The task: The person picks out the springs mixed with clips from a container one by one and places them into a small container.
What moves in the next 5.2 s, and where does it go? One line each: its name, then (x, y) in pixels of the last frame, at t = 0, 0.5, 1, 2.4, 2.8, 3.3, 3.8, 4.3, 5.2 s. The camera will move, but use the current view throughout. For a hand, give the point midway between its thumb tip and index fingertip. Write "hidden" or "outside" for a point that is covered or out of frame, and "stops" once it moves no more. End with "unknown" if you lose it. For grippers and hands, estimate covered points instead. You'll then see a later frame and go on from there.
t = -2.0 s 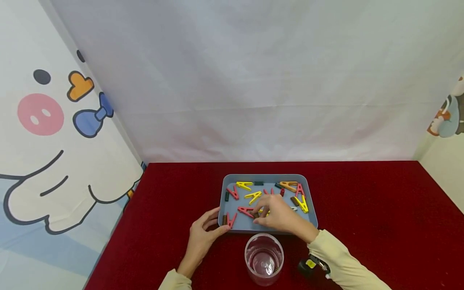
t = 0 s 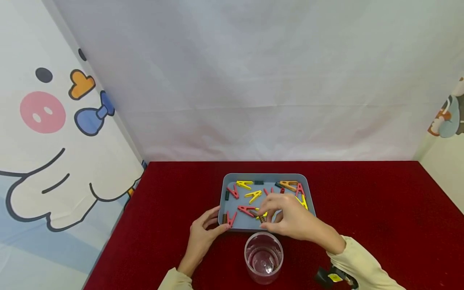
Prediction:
brown coil spring: (262, 218) (263, 222) (263, 228) (275, 263) stops
right hand: (254, 219) (255, 223) (256, 228) (256, 244) (259, 235) (267, 220) (270, 214) (277, 208) (281, 202)

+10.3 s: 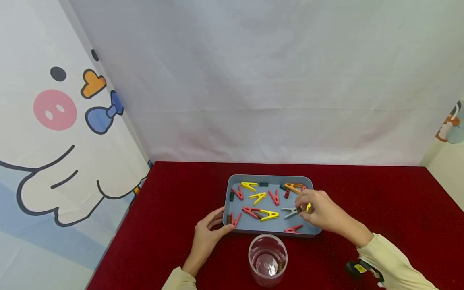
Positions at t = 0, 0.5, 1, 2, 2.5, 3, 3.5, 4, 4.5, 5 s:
brown coil spring: (299, 209) (298, 211) (297, 214) (292, 223) (289, 229) (285, 235) (282, 242) (277, 248) (274, 252) (263, 270)
right hand: (291, 208) (290, 209) (288, 213) (283, 220) (281, 226) (278, 233) (274, 239) (268, 245) (266, 248) (263, 247)

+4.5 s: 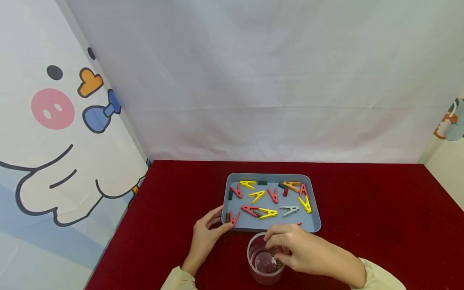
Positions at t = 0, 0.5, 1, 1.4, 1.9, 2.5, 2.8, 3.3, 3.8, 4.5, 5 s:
brown coil spring: (273, 251) (262, 269) stops
right hand: (264, 247) (262, 246) (268, 226) (271, 216) (275, 206) (281, 195) (282, 193) (282, 191) (280, 187) (277, 188) (277, 190)

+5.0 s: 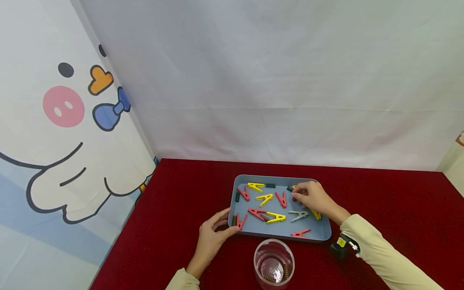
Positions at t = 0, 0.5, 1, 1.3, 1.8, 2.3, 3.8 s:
red coil spring: (294, 197) (295, 197) (297, 198) (299, 199) (301, 200) (301, 204) (300, 219)
right hand: (286, 193) (285, 197) (288, 197) (290, 198) (292, 200) (292, 203) (290, 216)

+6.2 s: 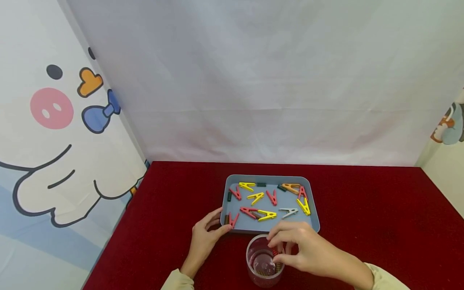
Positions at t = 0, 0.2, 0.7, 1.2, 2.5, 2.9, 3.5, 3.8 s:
right hand: (265, 249) (264, 253) (264, 249) (268, 233) (264, 214) (261, 214) (256, 212) (254, 212)

